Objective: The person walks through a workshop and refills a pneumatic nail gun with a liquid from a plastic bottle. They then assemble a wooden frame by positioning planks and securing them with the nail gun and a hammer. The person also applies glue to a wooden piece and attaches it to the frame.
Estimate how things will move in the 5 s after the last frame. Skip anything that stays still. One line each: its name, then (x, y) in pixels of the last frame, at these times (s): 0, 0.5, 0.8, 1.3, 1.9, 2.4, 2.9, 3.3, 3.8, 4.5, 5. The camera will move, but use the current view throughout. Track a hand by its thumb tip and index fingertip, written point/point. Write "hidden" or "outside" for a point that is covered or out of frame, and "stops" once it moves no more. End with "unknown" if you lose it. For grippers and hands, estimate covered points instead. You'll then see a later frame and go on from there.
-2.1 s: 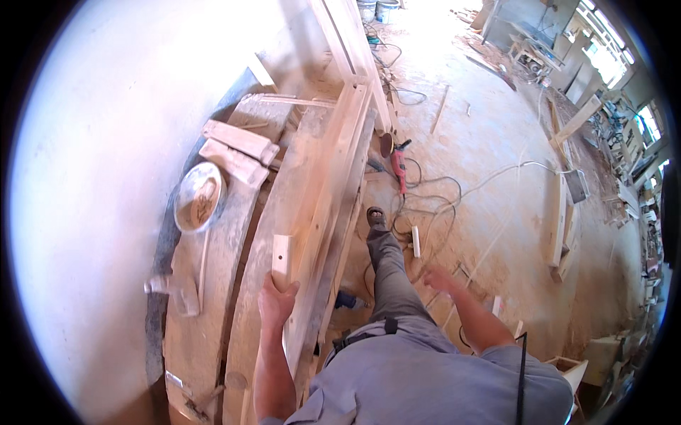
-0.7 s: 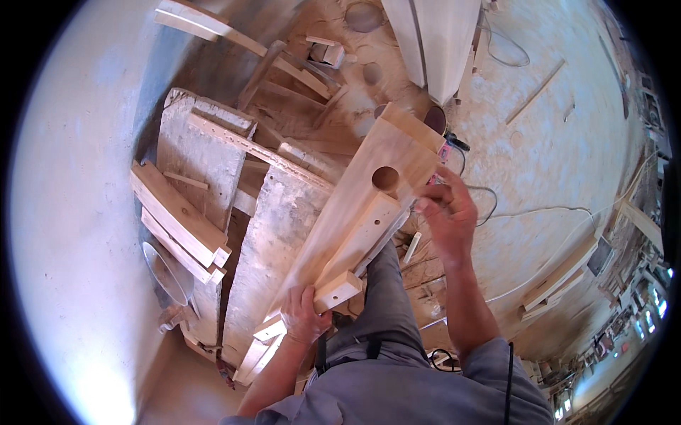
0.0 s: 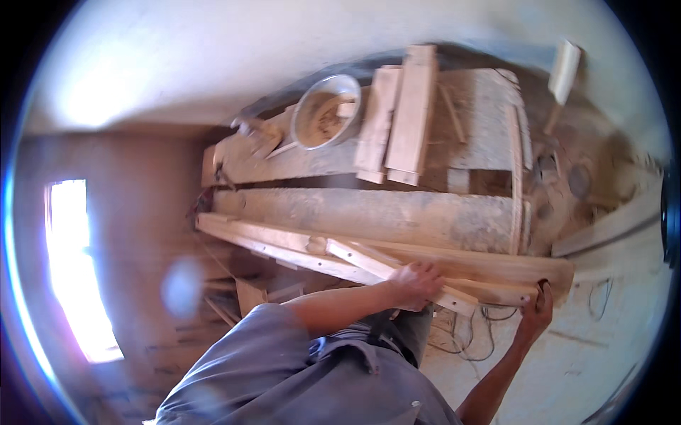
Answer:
short wooden strip with drilled holes: (402, 277) (413, 266) (360, 229) (316, 217) (301, 217) stops
hammer with wooden handle: (223, 174) (223, 174) (223, 174) (223, 174) (225, 176) (216, 176) (217, 190) (298, 226) (539, 371) (590, 350) (566, 339)
left hand: (425, 299)/(435, 283) (444, 293)/(449, 275) (398, 251)/(397, 230) (341, 232)/(347, 208) (246, 184)/(235, 189) (222, 179)/(223, 183) (216, 216)/(224, 214) (267, 287)/(273, 290) (475, 264)/(472, 243) (467, 267)/(467, 247) (464, 267)/(465, 247)
right hand: (529, 299)/(544, 284) (549, 288)/(560, 273) (557, 286)/(568, 272) (537, 293)/(550, 278) (473, 299)/(483, 287) (471, 294)/(484, 285) (278, 225)/(282, 217) (295, 216)/(296, 223) (532, 349)/(535, 354) (574, 349)/(576, 354) (540, 349)/(547, 348)

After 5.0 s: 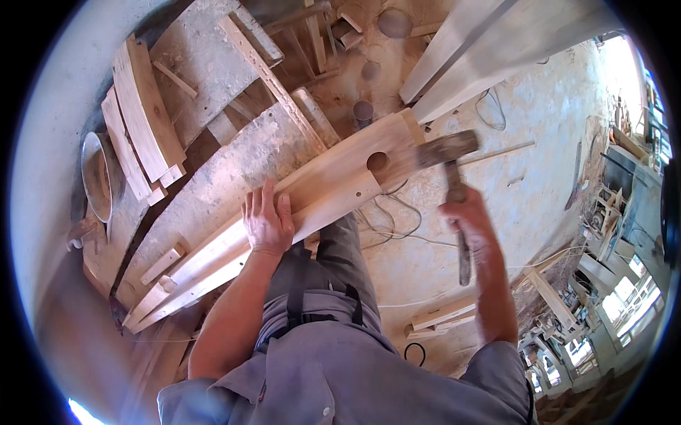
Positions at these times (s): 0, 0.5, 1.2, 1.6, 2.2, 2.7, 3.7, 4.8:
hammer with wooden handle: (455, 191) (427, 204) (438, 200) (514, 253) (389, 233) (415, 210) (297, 275) (185, 325)
left hand: (284, 197)/(271, 178) (281, 193)/(269, 175) (277, 197)/(267, 180) (278, 199)/(268, 181) (278, 199)/(269, 180) (285, 197)/(274, 177) (198, 265)/(186, 258) (169, 268)/(155, 264)
right hand: (441, 208)/(450, 201) (413, 228)/(420, 219) (421, 218)/(420, 208) (449, 246)/(466, 234) (390, 241)/(392, 227) (404, 229)/(413, 228) (343, 257)/(353, 245) (238, 289)/(229, 281)

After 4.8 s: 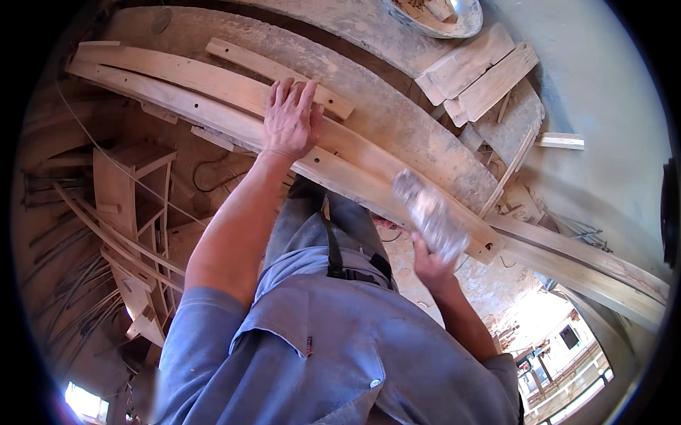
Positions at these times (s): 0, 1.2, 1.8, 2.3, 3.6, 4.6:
hammer with wooden handle: (432, 234) (401, 218) (405, 216) (298, 158) (123, 101) (310, 59)
left hand: (319, 107)/(313, 81) (321, 105)/(310, 77) (234, 77)/(214, 57) (159, 76)/(138, 94) (209, 114)/(216, 121) (189, 117)/(209, 116)
right hand: (415, 235)/(424, 225) (407, 228)/(419, 213) (406, 229)/(417, 220) (340, 183)/(342, 165) (185, 91)/(185, 78) (349, 90)/(352, 85)

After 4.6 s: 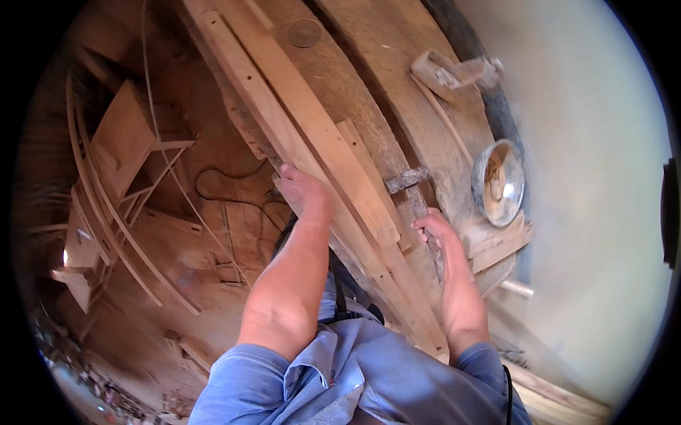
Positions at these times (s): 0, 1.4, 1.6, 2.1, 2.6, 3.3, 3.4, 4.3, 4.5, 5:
short wooden strip with drilled holes: (370, 175) (370, 175) (370, 175) (370, 175) (361, 179) (362, 169) (356, 157) (302, 98) (300, 84) (294, 66)
hammer with wooden handle: (418, 204) (444, 197) stops
glue brush: (447, 79) (447, 79) (447, 79) (437, 87) (437, 84) (444, 106) (442, 109) (451, 113) (424, 72) (380, 45)
left hand: (283, 166)/(293, 171) (259, 172)/(266, 176) (270, 168)/(276, 167) (349, 145)/(353, 142) (353, 163)/(356, 154) (362, 166)/(360, 159) (347, 160)/(349, 144) (232, 116)/(263, 151) (233, 105)/(265, 137) (236, 95)/(266, 121)
right hand: (414, 225)/(417, 221) (434, 129)/(443, 113) (426, 90)/(435, 76) (435, 95)/(439, 88) (443, 91)/(445, 91) (452, 130)/(445, 124) (453, 136)/(447, 129) (472, 133)/(462, 133) (464, 94)/(450, 93) (419, 42)/(408, 51)

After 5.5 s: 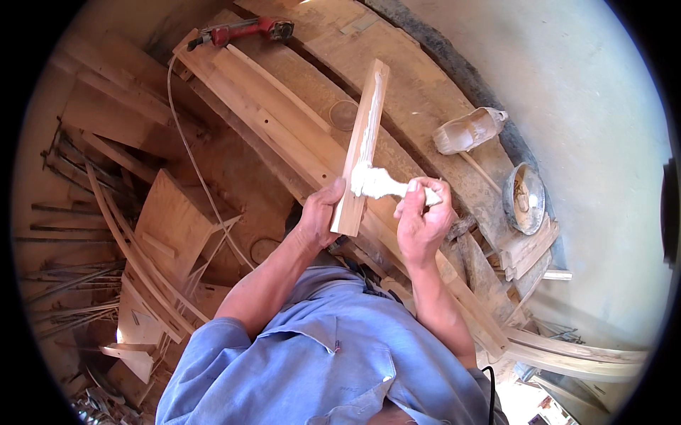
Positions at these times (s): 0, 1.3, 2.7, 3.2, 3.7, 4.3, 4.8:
short wooden strip with drilled holes: (361, 147) (266, 123) (229, 115) (218, 100) (221, 94) (225, 95) (224, 89)
glue brush: (389, 186) (466, 134) stops
left hand: (337, 175)/(360, 183) (227, 169)/(260, 171) (217, 102)/(226, 102) (208, 83)/(211, 86) (214, 74)/(211, 82) (219, 71)/(213, 82) (216, 78)/(206, 80)
right hand: (414, 184)/(415, 183) (326, 165)/(325, 163) (267, 166)/(274, 161) (263, 139)/(260, 143) (261, 131)/(253, 134) (265, 129)/(252, 136) (271, 133)/(263, 136)

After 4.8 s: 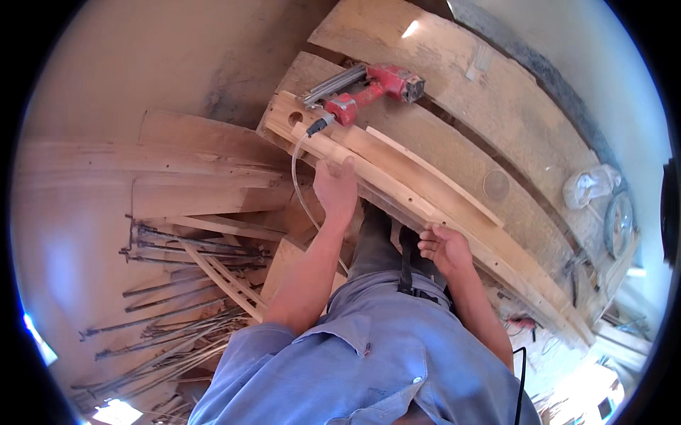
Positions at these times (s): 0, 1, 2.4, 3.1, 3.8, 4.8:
short wooden strip with drilled holes: (364, 172) (348, 161) stops
red pneumatic nail gun: (369, 92) (369, 92) (370, 84) (200, 245) (237, 339) (347, 314)
thin translucent air hose: (298, 191) (290, 175) (291, 262) (348, 336) hidden hidden
left hand: (351, 162)/(335, 164) (309, 185)/(309, 177) (304, 274)/(306, 258) (367, 345)/(361, 345) (454, 179)/(473, 180) (315, 78)/(339, 60)
right hand: (438, 224)/(428, 226) (434, 168)/(439, 156) (370, 81)/(364, 77) (214, 278)/(208, 269) (243, 339)/(241, 340) (291, 305)/(316, 308)

